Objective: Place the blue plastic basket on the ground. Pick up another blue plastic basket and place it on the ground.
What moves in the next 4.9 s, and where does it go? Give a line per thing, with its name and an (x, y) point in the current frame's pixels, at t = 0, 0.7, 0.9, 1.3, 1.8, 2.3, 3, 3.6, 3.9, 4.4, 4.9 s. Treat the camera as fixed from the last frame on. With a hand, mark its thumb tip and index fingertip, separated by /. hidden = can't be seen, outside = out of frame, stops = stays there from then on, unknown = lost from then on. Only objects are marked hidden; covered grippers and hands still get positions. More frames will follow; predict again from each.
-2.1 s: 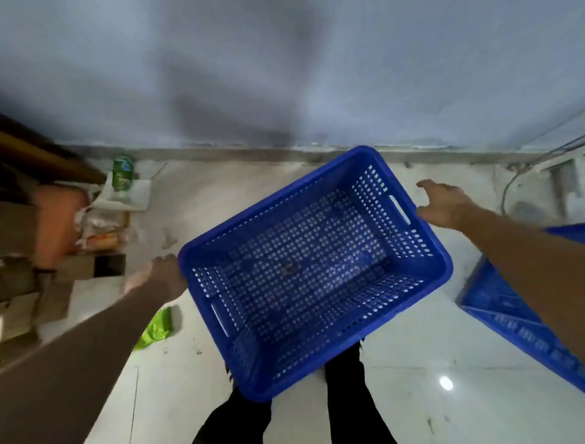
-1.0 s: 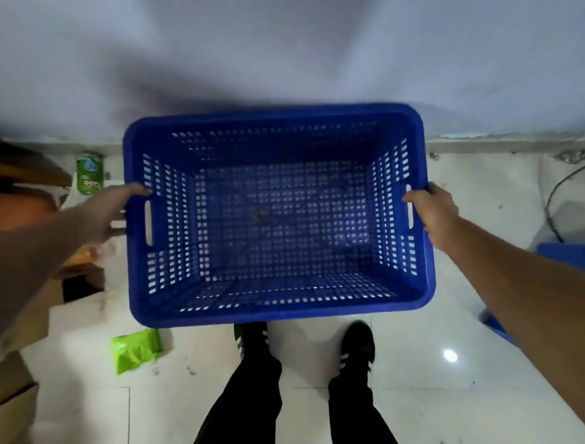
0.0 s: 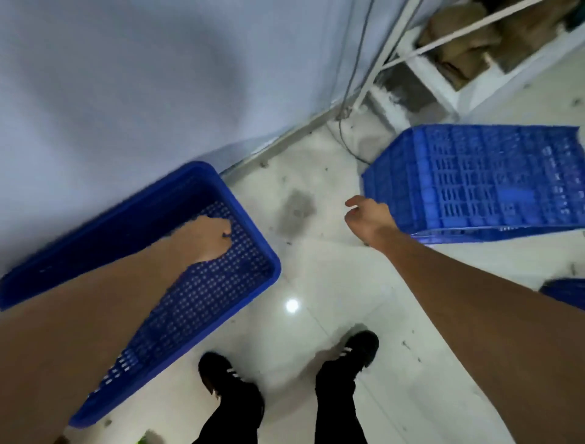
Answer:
blue plastic basket: (480, 183) (480, 183) (480, 183) (480, 183) (495, 181) (547, 254) (531, 298) (265, 336) (152, 345) (73, 302) (63, 296)
left hand: (224, 239)/(221, 243) (471, 225)/(455, 221) (464, 204)/(446, 199) (412, 210)/(418, 207) (416, 214)/(424, 206) (438, 184)/(426, 197) (231, 348)/(249, 385) outside outside outside outside
right hand: (356, 214)/(347, 204) outside/(575, 253) outside outside outside outside outside (418, 153)/(397, 124) (292, 163)/(284, 148) (210, 152)/(218, 147) (214, 162)/(220, 154)

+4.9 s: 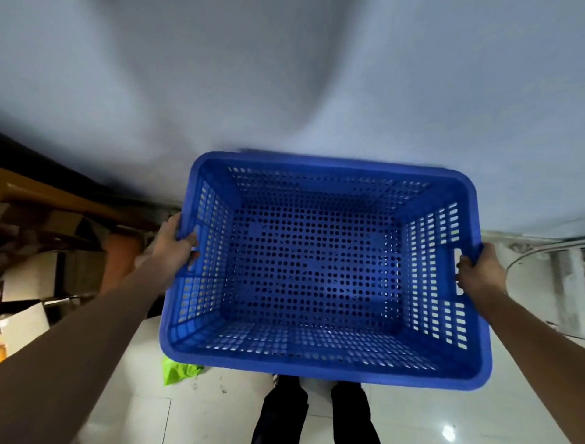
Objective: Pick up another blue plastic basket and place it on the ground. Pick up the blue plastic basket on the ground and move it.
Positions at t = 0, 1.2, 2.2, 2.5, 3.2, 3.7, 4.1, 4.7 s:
blue plastic basket: (324, 270) outside stops
left hand: (191, 235)/(193, 218) outside unknown

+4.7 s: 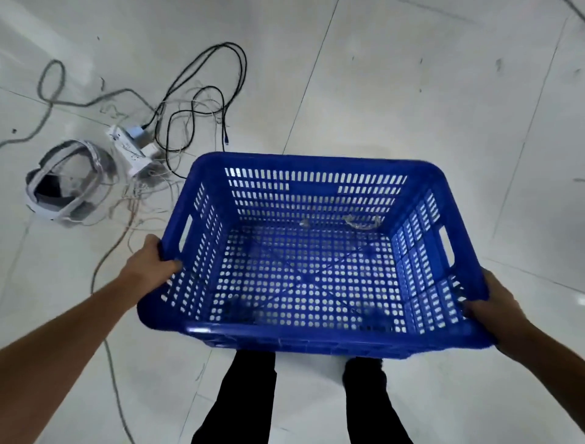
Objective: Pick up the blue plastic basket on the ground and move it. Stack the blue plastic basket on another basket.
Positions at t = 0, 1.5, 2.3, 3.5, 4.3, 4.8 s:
blue plastic basket: (313, 256) (221, 192) hidden hidden hidden hidden
left hand: (182, 265)/(168, 253) outside unknown
right hand: (465, 315)/(460, 274) (525, 126)/(519, 108) unknown

